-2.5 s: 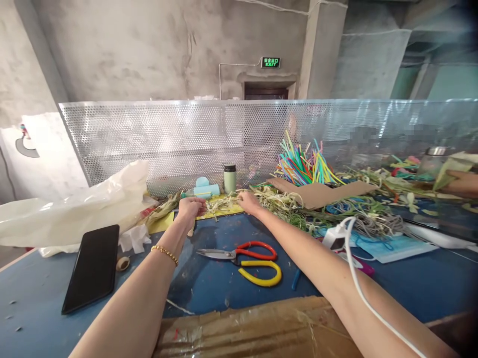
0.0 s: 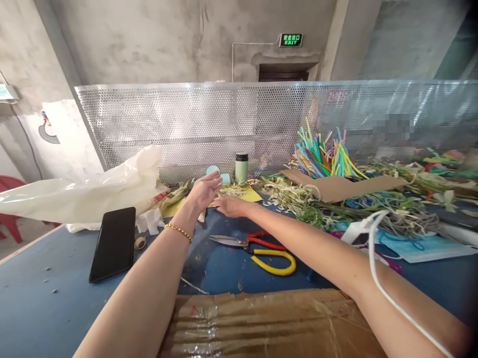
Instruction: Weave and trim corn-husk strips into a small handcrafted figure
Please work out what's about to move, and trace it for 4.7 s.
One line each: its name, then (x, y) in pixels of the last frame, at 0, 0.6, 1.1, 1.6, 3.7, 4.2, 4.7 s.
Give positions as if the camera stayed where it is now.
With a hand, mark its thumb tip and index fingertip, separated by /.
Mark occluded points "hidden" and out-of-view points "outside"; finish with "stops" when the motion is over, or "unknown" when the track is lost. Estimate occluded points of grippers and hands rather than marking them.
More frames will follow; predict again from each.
small husk scrap with thin strand: (192, 285) (192, 285) (192, 285) (192, 285) (192, 285) (185, 286) (231, 225)
left hand: (219, 181)/(219, 169) (210, 179)/(211, 176) (209, 178)/(209, 174) (195, 142)/(196, 139) (218, 177)/(219, 172) (174, 275)/(176, 262) (221, 220)/(218, 221)
right hand: (221, 207)/(215, 208) (217, 203)/(214, 205) (248, 189)/(244, 190) (217, 253)/(220, 264) (220, 217)/(228, 238) (225, 219)/(242, 243) (172, 296)/(183, 295)

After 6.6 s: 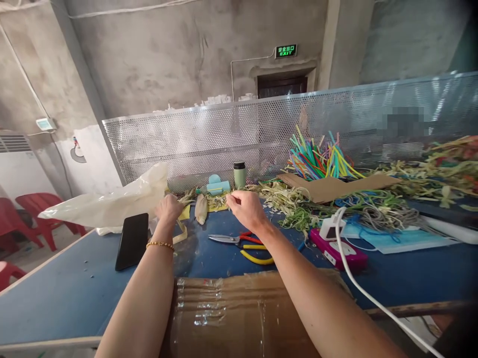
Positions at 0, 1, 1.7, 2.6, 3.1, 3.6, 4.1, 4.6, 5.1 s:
long pale corn husk leaf: (181, 227) (237, 186) (239, 186) (234, 193) (229, 186) (238, 191) (233, 198) (227, 208) (209, 205)
left hand: (186, 205)/(183, 203) (242, 195)/(237, 205) (243, 196)/(237, 207) (233, 205)/(230, 212) (230, 206)/(231, 208) (232, 197)/(232, 207) (225, 196)/(228, 197) (228, 196)/(228, 199) (220, 192)/(216, 194)
right hand: (230, 196)/(239, 209) (236, 188)/(238, 196) (233, 187)/(239, 196) (237, 196)/(239, 200) (234, 197)/(235, 201) (242, 194)/(244, 202) (237, 198)/(240, 206) (231, 210)/(233, 217) (259, 246)/(252, 244)

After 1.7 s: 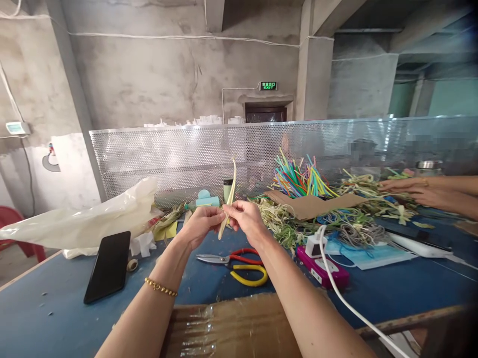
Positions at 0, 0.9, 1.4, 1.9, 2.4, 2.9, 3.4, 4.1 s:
scissors with red and yellow handles: (236, 265) (236, 265) (236, 265) (236, 265) (236, 265) (236, 265) (236, 265) (237, 225)
long pale corn husk leaf: (228, 204) (223, 210) (218, 203) (227, 208) (222, 215) (216, 226) (197, 222) (187, 223)
left hand: (232, 214)/(226, 225) (222, 223)/(218, 230) (218, 224)/(220, 226) (221, 214)/(221, 225) (214, 213)/(216, 214) (217, 214)/(217, 217) (209, 209)/(205, 212) (196, 201)/(197, 202)
right hand: (222, 205)/(228, 213) (226, 213)/(227, 217) (223, 215)/(223, 219) (230, 211)/(232, 220) (225, 215)/(229, 224) (220, 228)/(222, 236) (247, 265)/(240, 264) (228, 231)/(230, 225)

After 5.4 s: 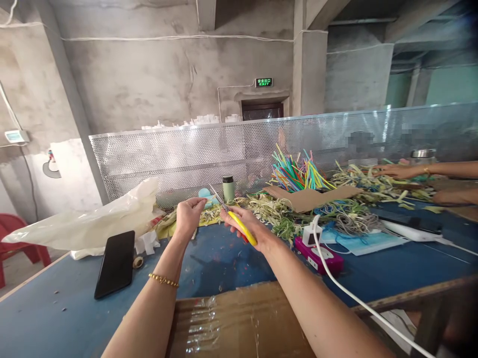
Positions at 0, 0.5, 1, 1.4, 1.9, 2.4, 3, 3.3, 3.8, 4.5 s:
scissors with red and yellow handles: (235, 220) (241, 217) (236, 235) (239, 253) stops
long pale corn husk leaf: (198, 215) (198, 213) (196, 218) (211, 226) (225, 228) (230, 218) (232, 215) (228, 210) (227, 210) (226, 213)
left hand: (206, 201)/(208, 202) (203, 201)/(205, 201) (204, 203)/(202, 208) (215, 204)/(210, 205) (222, 202)/(222, 205) (232, 222)/(227, 227) (236, 219)/(232, 221) (229, 218)/(228, 221) (228, 211)/(226, 217) (223, 222)/(229, 219)
right hand: (218, 216)/(220, 214) (222, 209)/(227, 215) (233, 234)/(230, 228) (232, 238)/(231, 234) (222, 217)/(226, 227) (231, 206)/(234, 214) (234, 203)/(235, 210) (230, 206)/(232, 211) (233, 215)/(231, 219) (233, 222)/(230, 221)

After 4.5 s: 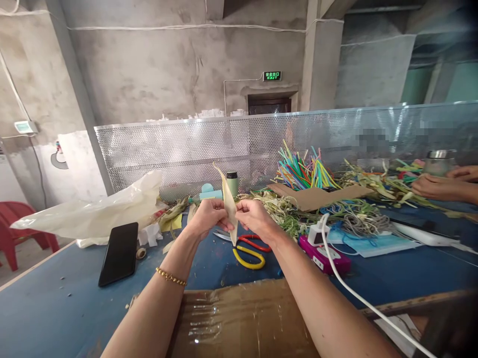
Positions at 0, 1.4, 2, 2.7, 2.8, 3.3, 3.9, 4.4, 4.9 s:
scissors with red and yellow handles: (243, 249) (243, 249) (243, 249) (243, 249) (243, 249) (244, 249) (240, 212) (241, 219) (239, 219)
long pale corn husk leaf: (230, 208) (218, 196) (213, 206) (223, 209) (223, 208) (204, 206) (197, 201) (212, 197) (210, 199)
left hand: (228, 217)/(233, 214) (217, 193)/(211, 206) (210, 197)/(205, 189) (229, 201)/(228, 211) (228, 198)/(227, 209) (208, 198)/(202, 208) (195, 190)/(193, 202) (211, 192)/(204, 206) (212, 192)/(209, 204)
right hand: (238, 217)/(235, 216) (224, 222)/(224, 222) (222, 218)/(224, 222) (239, 202)/(235, 200) (237, 200)/(233, 200) (251, 254)/(241, 243) (230, 211)/(230, 212) (223, 208)/(230, 221) (221, 209)/(229, 224)

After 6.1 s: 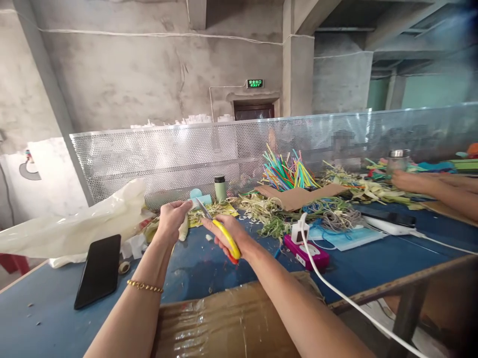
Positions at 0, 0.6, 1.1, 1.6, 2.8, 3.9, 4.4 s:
scissors with red and yellow handles: (219, 231) (212, 268) stops
long pale corn husk leaf: (190, 207) (185, 211) (191, 209) (192, 208) (199, 189) (202, 186) (204, 185)
left hand: (195, 201)/(191, 211) (194, 201)/(187, 213) (197, 204)/(194, 214) (200, 204)/(192, 216) (207, 198)/(204, 209) (209, 203)/(206, 212) (210, 207)/(204, 215)
right hand: (202, 222)/(210, 230) (210, 273)/(216, 261) unknown

